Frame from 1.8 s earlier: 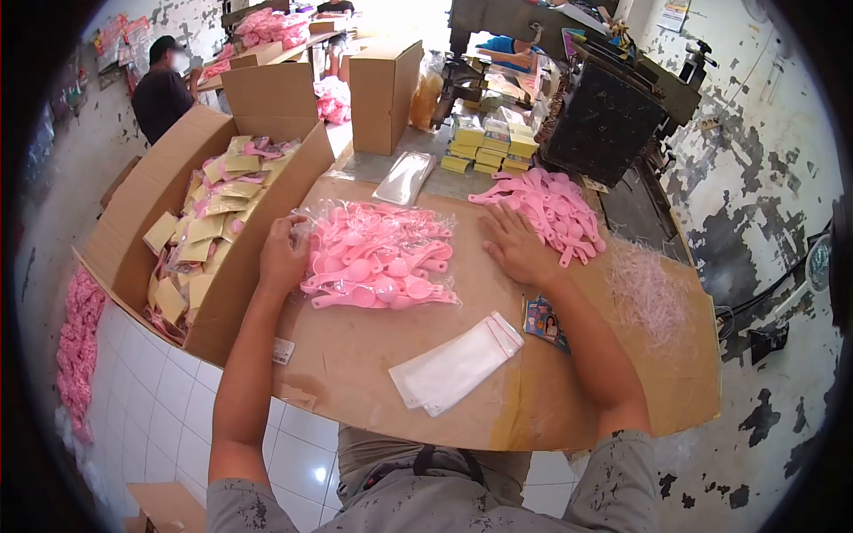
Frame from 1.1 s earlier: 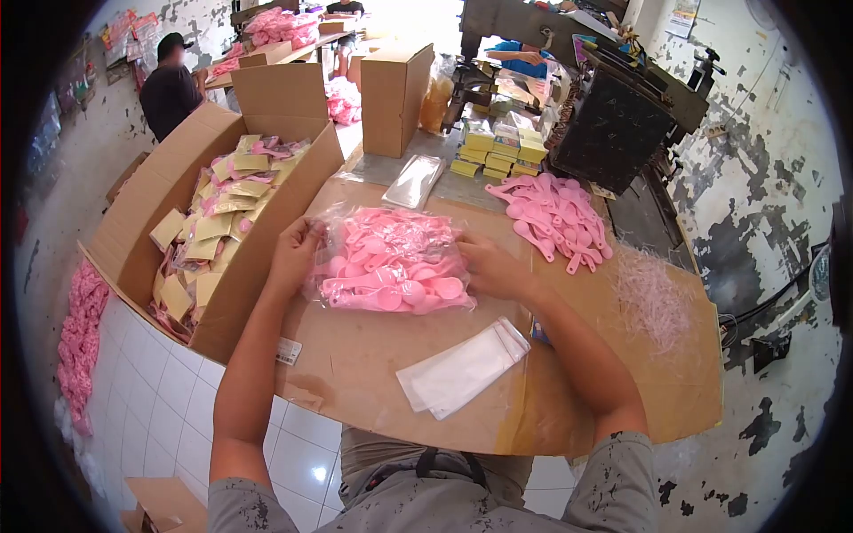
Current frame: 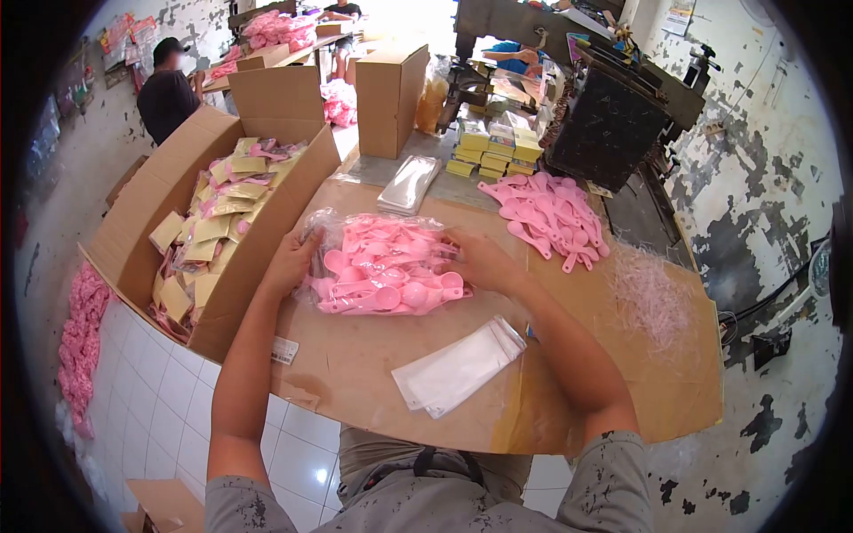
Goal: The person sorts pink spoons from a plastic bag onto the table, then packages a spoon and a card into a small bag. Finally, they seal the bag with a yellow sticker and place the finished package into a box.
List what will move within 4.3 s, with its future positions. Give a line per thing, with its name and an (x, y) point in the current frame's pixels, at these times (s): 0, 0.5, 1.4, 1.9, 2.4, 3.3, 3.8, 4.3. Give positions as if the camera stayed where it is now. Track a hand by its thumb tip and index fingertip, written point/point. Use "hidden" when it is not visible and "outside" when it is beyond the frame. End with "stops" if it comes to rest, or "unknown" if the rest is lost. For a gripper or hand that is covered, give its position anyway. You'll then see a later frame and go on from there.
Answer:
bunch of pink plastic spoons: hidden hidden (463, 277) (463, 277) (506, 244) hidden hidden hidden
left hand: (321, 228)/(330, 235) (322, 228)/(306, 208) (327, 233)/(301, 214) (328, 234)/(302, 216) (328, 235)/(304, 216) stops
right hand: (444, 262)/(438, 239) (501, 247)/(494, 233) (468, 258)/(465, 248) (507, 255)/(504, 229) (522, 258)/(515, 244) (506, 282)/(499, 270) (465, 273)/(464, 251) (454, 273)/(449, 260)

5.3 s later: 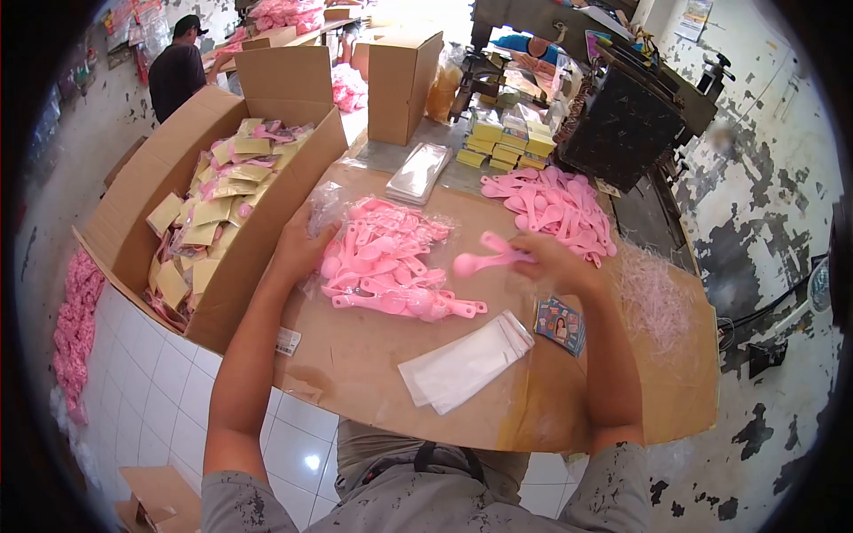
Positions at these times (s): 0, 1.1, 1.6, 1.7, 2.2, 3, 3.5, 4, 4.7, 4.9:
large clear plastic bag: (378, 252) (380, 251) (380, 251) (380, 251) (379, 253) (382, 252) (373, 249) (354, 251) (361, 253) (360, 255)
left hand: (337, 224)/(312, 204) (339, 226)/(313, 204) (338, 225)/(312, 203) (338, 226)/(312, 203) (338, 226)/(314, 203) (337, 227)/(317, 205) (314, 200)/(335, 205) (317, 210)/(316, 203) (327, 216)/(322, 207) (325, 217)/(318, 209)
right hand: (513, 269)/(509, 253) (566, 235)/(561, 217) (519, 263)/(511, 246) (510, 271)/(499, 250) (485, 301)/(470, 282) (533, 244)/(521, 224) (452, 301)/(434, 267) (481, 306)/(467, 277) (456, 289)/(457, 247) (462, 288)/(455, 258)

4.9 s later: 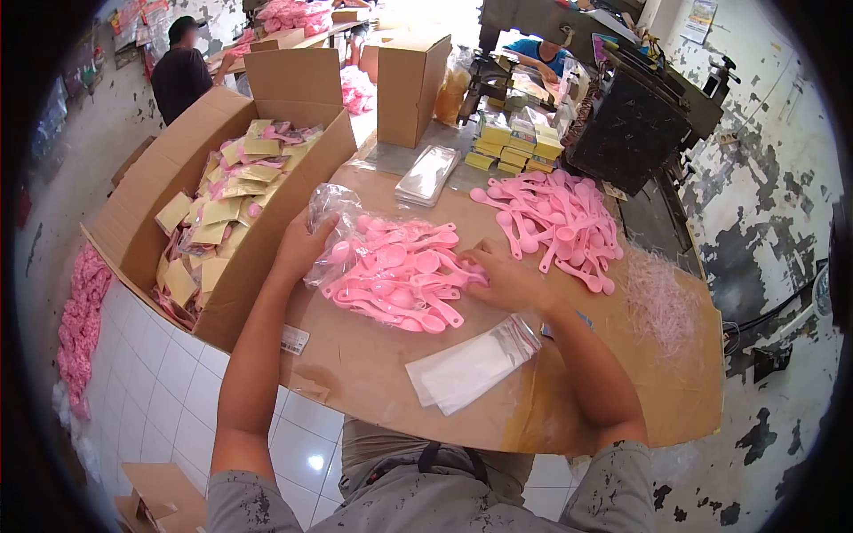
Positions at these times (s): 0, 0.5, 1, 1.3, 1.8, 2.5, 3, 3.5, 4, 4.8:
bunch of pink plastic spoons: hidden hidden hidden hidden hidden hidden hidden (442, 293) (507, 253) hidden
right hand: (470, 290)/(464, 260) (498, 290)/(491, 273) (579, 218)/(576, 198) (460, 256)/(451, 233) (555, 216)/(558, 200) (477, 284)/(475, 278) (512, 252)/(519, 221) (462, 304)/(462, 294) (531, 259)/(522, 246) (502, 301)/(489, 287)

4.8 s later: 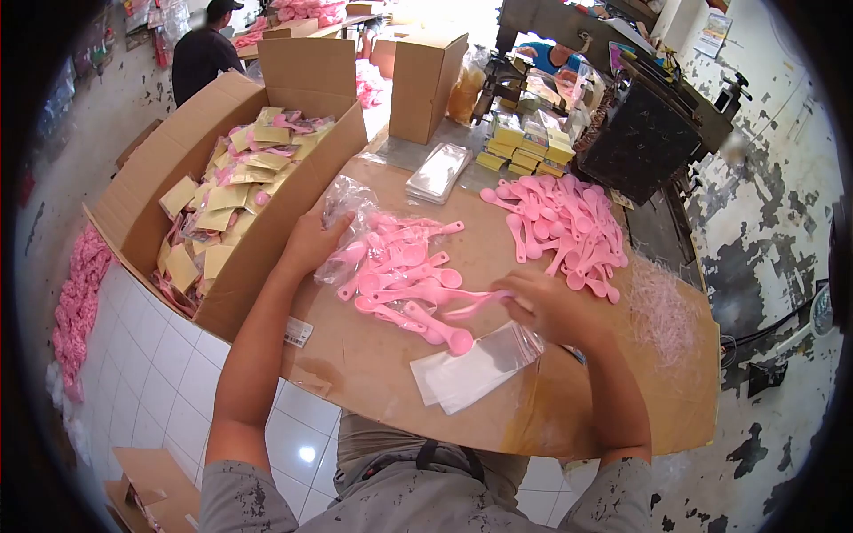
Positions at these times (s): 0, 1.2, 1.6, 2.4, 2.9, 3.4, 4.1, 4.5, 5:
left hand: (350, 217)/(337, 204) (352, 217)/(338, 202) (348, 213)/(340, 208) (338, 196)/(348, 216) (339, 197)/(349, 213) (336, 194)/(348, 214) (334, 192)/(348, 211) (336, 192)/(349, 215) (338, 193)/(349, 219)
right hand: (511, 303)/(499, 288) (479, 330)/(481, 316) (559, 250)/(568, 230) (471, 322)/(464, 300) (510, 280)/(507, 257) (443, 342)/(419, 326) (456, 280)/(444, 258) (486, 305)/(478, 287) (525, 272)/(516, 249)

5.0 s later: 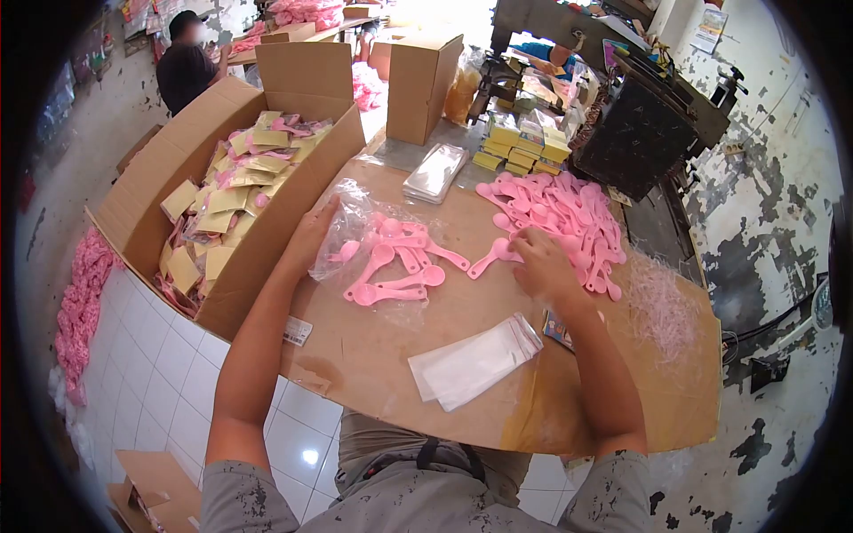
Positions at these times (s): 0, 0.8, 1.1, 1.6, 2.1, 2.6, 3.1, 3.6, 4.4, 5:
large clear plastic bag: (373, 249) (375, 250) (374, 247) (373, 249) (374, 248) (375, 246) (379, 246) (380, 247) (381, 245) (390, 242)
bunch of pink plastic spoons: (392, 289) (392, 289) (387, 289) (396, 293) (452, 296) hidden hidden hidden hidden hidden
left hand: (335, 194)/(347, 220) (337, 198)/(344, 211) (335, 197)/(339, 205) (333, 194)/(345, 211) (330, 193)/(343, 211) (326, 190)/(327, 193) (324, 193)/(331, 196) (321, 190)/(328, 193) (324, 192)/(331, 194) (326, 194)/(335, 197)
right hand: (522, 269)/(512, 246) (516, 248)/(513, 241) (425, 308)/(417, 288) (440, 307)/(431, 290) (480, 303)/(474, 290) (447, 285)/(430, 255) (478, 274)/(465, 251) (440, 278)/(440, 257) (526, 231)/(530, 217) (459, 305)/(442, 275)

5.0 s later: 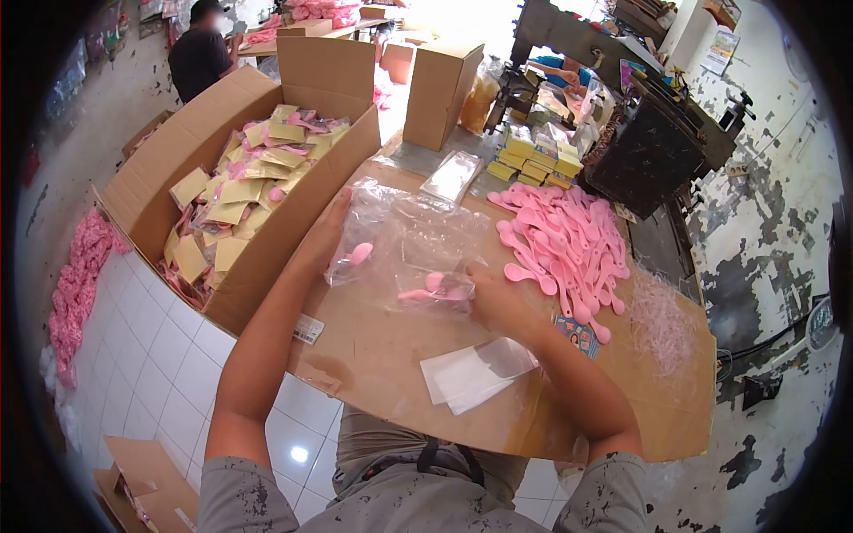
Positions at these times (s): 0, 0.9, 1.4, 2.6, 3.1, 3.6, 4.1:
large clear plastic bag: (405, 245) (445, 254) (395, 274) (388, 295) stops
pink plastic spoon: (359, 255) (403, 276) (549, 427) hidden hidden hidden hidden
left hand: (345, 193)/(352, 197) (396, 220)/(383, 215) (310, 250)/(306, 224) (330, 340)/(325, 310) stops
right hand: (472, 311)/(457, 281) (446, 306)/(444, 262) (576, 436)/(571, 421) (559, 379)/(559, 378) stops

